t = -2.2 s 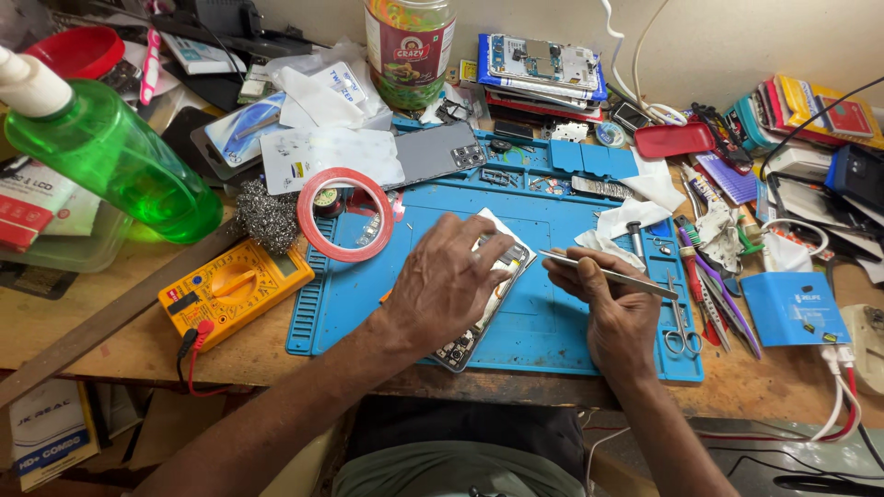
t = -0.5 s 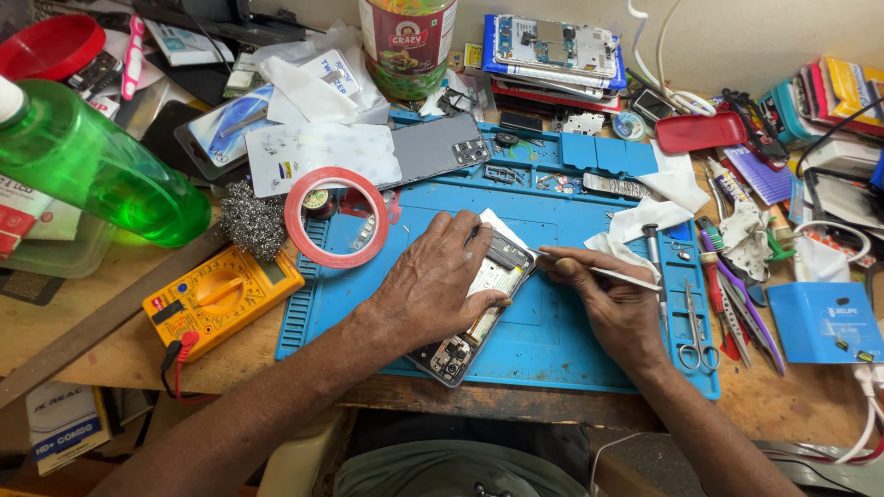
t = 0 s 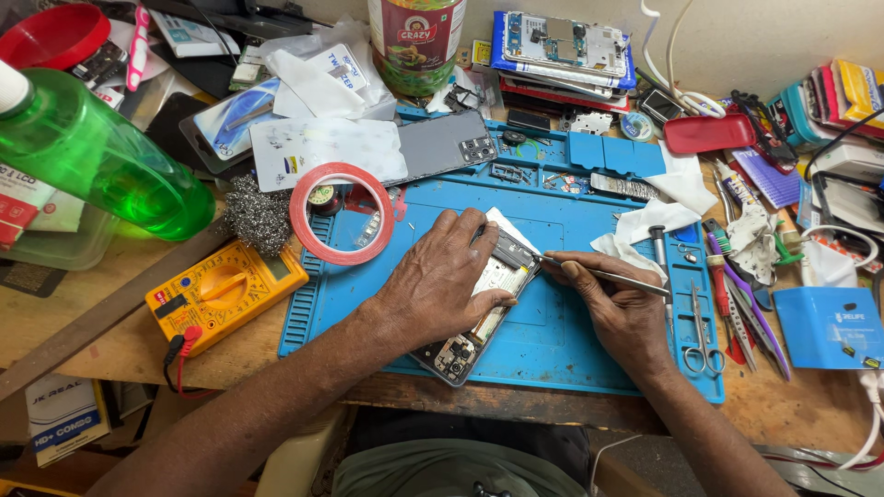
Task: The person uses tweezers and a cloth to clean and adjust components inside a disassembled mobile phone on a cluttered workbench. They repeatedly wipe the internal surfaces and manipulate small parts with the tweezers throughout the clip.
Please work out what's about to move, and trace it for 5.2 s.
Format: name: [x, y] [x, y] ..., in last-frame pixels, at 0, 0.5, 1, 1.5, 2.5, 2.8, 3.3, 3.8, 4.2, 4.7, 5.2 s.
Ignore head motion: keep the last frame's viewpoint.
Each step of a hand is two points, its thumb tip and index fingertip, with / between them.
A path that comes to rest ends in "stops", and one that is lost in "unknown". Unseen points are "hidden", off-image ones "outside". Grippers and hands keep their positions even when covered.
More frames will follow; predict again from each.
metal tweezers: [608, 276] [607, 276] [603, 273] [612, 275] [629, 265] [641, 276] [622, 274] [609, 281] [669, 347] [706, 385] [489, 356]
disassembled phone: [479, 306] [481, 308] [478, 309] [480, 308] [475, 310] [475, 302] [476, 285] [476, 285] [476, 285] [476, 285] [475, 275]
left hand: [512, 304]/[490, 230] [511, 302]/[487, 230] [511, 305]/[488, 232] [510, 301]/[490, 231] [507, 305]/[494, 230] [495, 312]/[504, 249] [539, 357]/[545, 332] [642, 435]/[606, 337] [622, 388]/[626, 393] [576, 486]/[575, 467] [468, 455]/[450, 371]
right hand: [567, 270]/[556, 259] [565, 268]/[555, 256] [562, 268]/[550, 255] [571, 269]/[559, 259] [592, 257]/[576, 248] [633, 285]/[646, 258] [622, 301]/[634, 285] [617, 313]/[622, 274] [655, 365]/[662, 356] [664, 376]/[658, 366] [444, 345]/[428, 324]

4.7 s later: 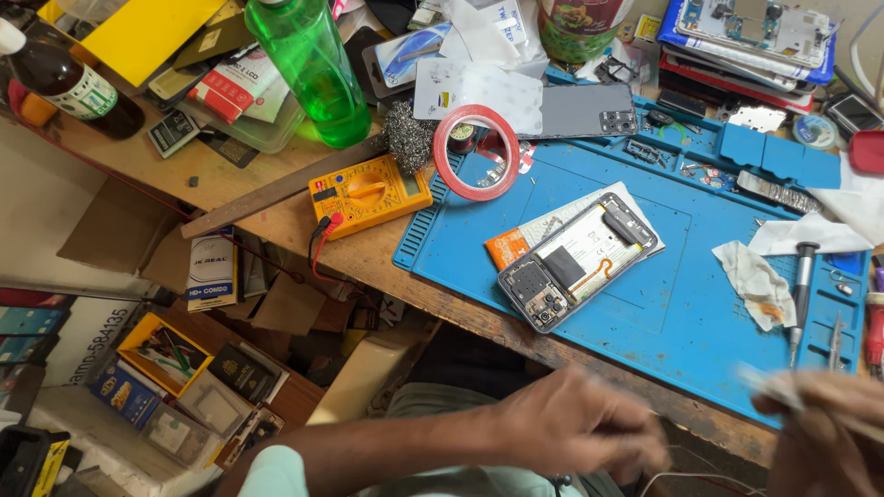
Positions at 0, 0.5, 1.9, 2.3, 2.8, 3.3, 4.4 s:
metal tweezers: [836, 414] [578, 306] [589, 294] [556, 326] [584, 273] [585, 273] [636, 251]
disassembled phone: [577, 262] [581, 252] [598, 255] [597, 255] [588, 258] [588, 255] [586, 272]
left hand: [647, 459]/[649, 445] [541, 396]/[545, 315] [534, 384]/[548, 314] [538, 384]/[550, 314] [547, 320]/[497, 233] [543, 326]/[509, 229] [542, 326]/[512, 228]
right hand: [783, 392]/[777, 381] [545, 291]/[537, 264] [541, 281]/[527, 262] [543, 279]/[528, 261] [562, 267]/[556, 249] [561, 269]/[554, 252] [579, 251]/[577, 238]

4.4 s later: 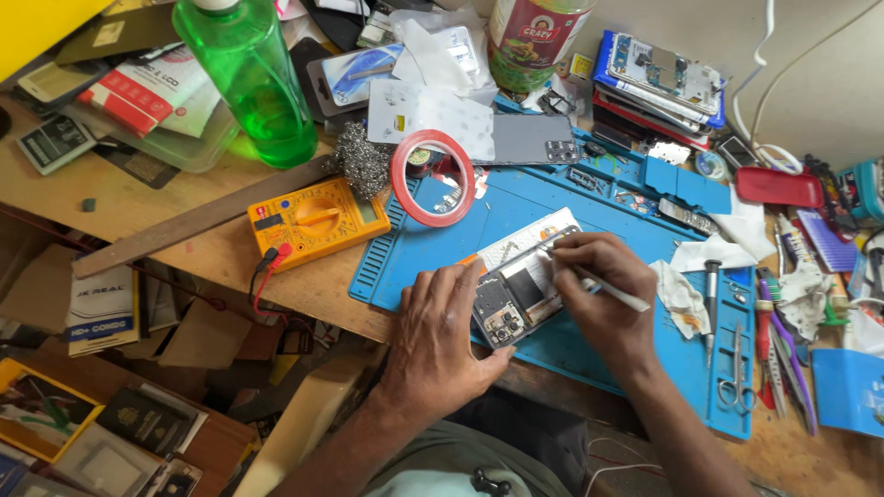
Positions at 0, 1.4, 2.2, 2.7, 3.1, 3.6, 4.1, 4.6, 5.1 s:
metal tweezers: [602, 284] [633, 272] [609, 292] [587, 301] [663, 326] [662, 314] stops
disassembled phone: [529, 290] [531, 291] [533, 292] [528, 296] [543, 295] [527, 285] [509, 287] stops
stained white cloth: [681, 298] [681, 298] [681, 298] [681, 298] [681, 298] [707, 259] [476, 267] [455, 279] [492, 236]
left hand: [505, 352]/[474, 257] [504, 354]/[483, 268] [505, 355]/[483, 269] [504, 356]/[484, 271] [503, 358]/[488, 266] [548, 402]/[542, 308] [550, 422]/[539, 312] stops
right hand: [537, 278]/[536, 266] [577, 265]/[574, 256] [566, 273]/[565, 263] [550, 276]/[549, 263] [651, 334]/[655, 294] [691, 256]/[692, 241] [498, 271]/[489, 257] [488, 278]/[483, 268] [525, 261]/[510, 249]

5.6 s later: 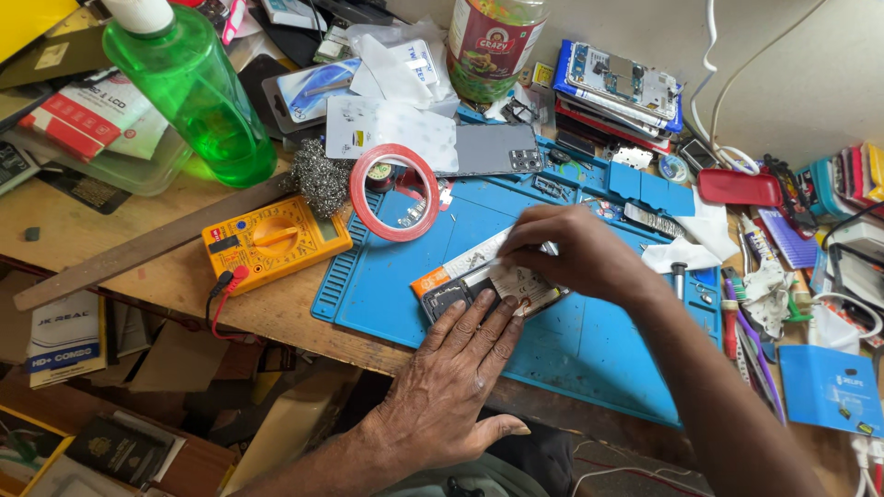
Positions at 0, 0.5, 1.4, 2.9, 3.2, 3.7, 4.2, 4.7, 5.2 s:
stained white cloth: [519, 279] [528, 266] [547, 247] [521, 250] [503, 257] [587, 240] [550, 255] [522, 258] [542, 270]
left hand: [528, 434]/[511, 318] [524, 441]/[512, 319] [522, 441]/[512, 317] [517, 438]/[507, 314] [516, 436]/[505, 314] [517, 438]/[510, 319] [505, 362]/[499, 290] [500, 355]/[499, 293] [495, 358]/[497, 296]
right hand: [519, 262]/[511, 251] [525, 254]/[519, 246] [522, 253]/[517, 247] [516, 248]/[509, 244] [498, 255]/[493, 251] [589, 227]/[582, 218] [536, 252]/[531, 244] [526, 258]/[521, 252] [553, 243]/[556, 239]

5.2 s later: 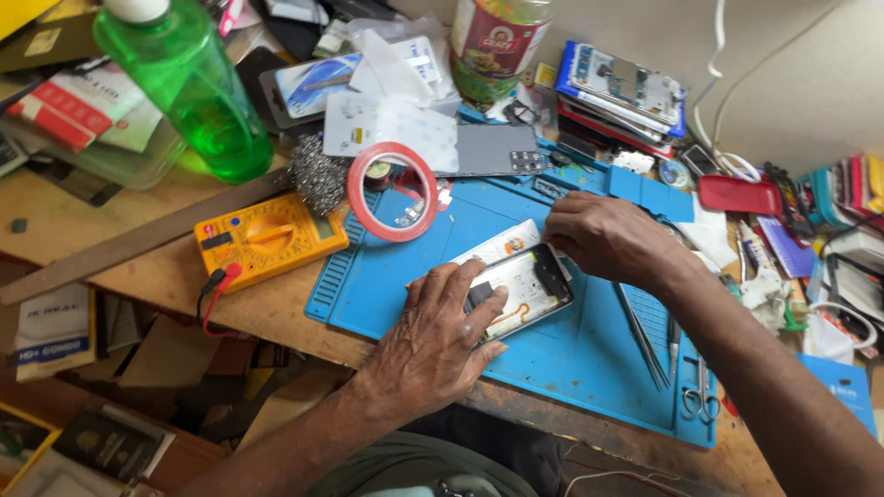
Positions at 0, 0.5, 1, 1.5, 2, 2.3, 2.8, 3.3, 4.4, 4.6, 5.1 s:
metal tweezers: [639, 335] [639, 335] [639, 335] [658, 329] [654, 344] [688, 320] [739, 396] [575, 278] [563, 282] [553, 275] [562, 271]
disassembled phone: [506, 297] [507, 299] [509, 293] [516, 313] [571, 327] [579, 330] [557, 313] [547, 301] stops
stained white cloth: [546, 266] [564, 276] [624, 233] [636, 256] stops
flat white and orange box: [495, 250] [495, 250] [495, 250] [488, 268] [516, 291] [513, 312] [488, 265] stops
left hand: [500, 356]/[501, 293] [511, 355]/[519, 292] [511, 346]/[515, 286] [501, 398]/[486, 291] [548, 438]/[547, 353] [580, 437]/[591, 373] [496, 335]/[500, 345] [555, 403]/[557, 315] [550, 426]/[547, 318] stops
right hand: [558, 238]/[562, 235] [578, 290]/[576, 283] [654, 237]/[659, 206] [659, 367]/[666, 329] [616, 358]/[597, 352] [656, 322]/[638, 315] [650, 366]/[646, 353] [536, 267]/[533, 247] [521, 266]/[516, 249] [515, 272]/[511, 257] [523, 268]/[517, 256]

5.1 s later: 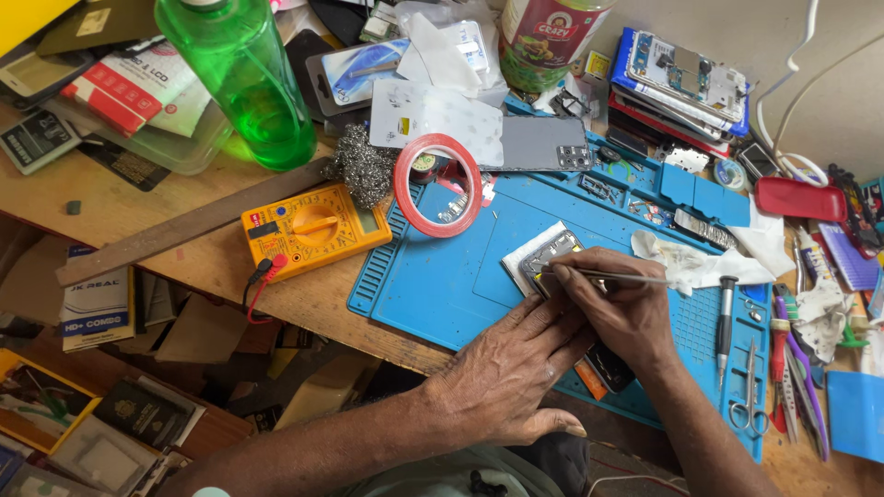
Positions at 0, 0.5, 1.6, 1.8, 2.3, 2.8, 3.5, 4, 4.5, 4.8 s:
metal tweezers: [608, 276] [609, 286] [644, 268] [650, 280] [672, 328] [766, 435] [703, 428] [603, 355] [589, 363] [618, 354]
disassembled phone: [580, 306] [583, 306] [584, 304] [585, 303] [585, 305] [602, 319] [593, 321] [606, 336] stops
flat white and orange box: [521, 266] [521, 266] [521, 266] [521, 266] [521, 266] [583, 351] [556, 290] stops
left hand: [583, 437]/[587, 320] [579, 437]/[586, 321] [586, 442]/[587, 322] [585, 440]/[587, 321] [579, 401]/[591, 301] [549, 345]/[579, 257] [520, 343]/[509, 285] [519, 395]/[538, 327] [530, 389]/[540, 331] [523, 339]/[522, 309]
right hand: [560, 269]/[554, 256] [569, 260]/[566, 243] [597, 243]/[596, 229] [597, 245]/[597, 230] [634, 305]/[638, 287] [750, 414]/[745, 385] [674, 407]/[673, 382] [570, 331]/[572, 312] [555, 341]/[559, 320] [578, 335]/[577, 314]

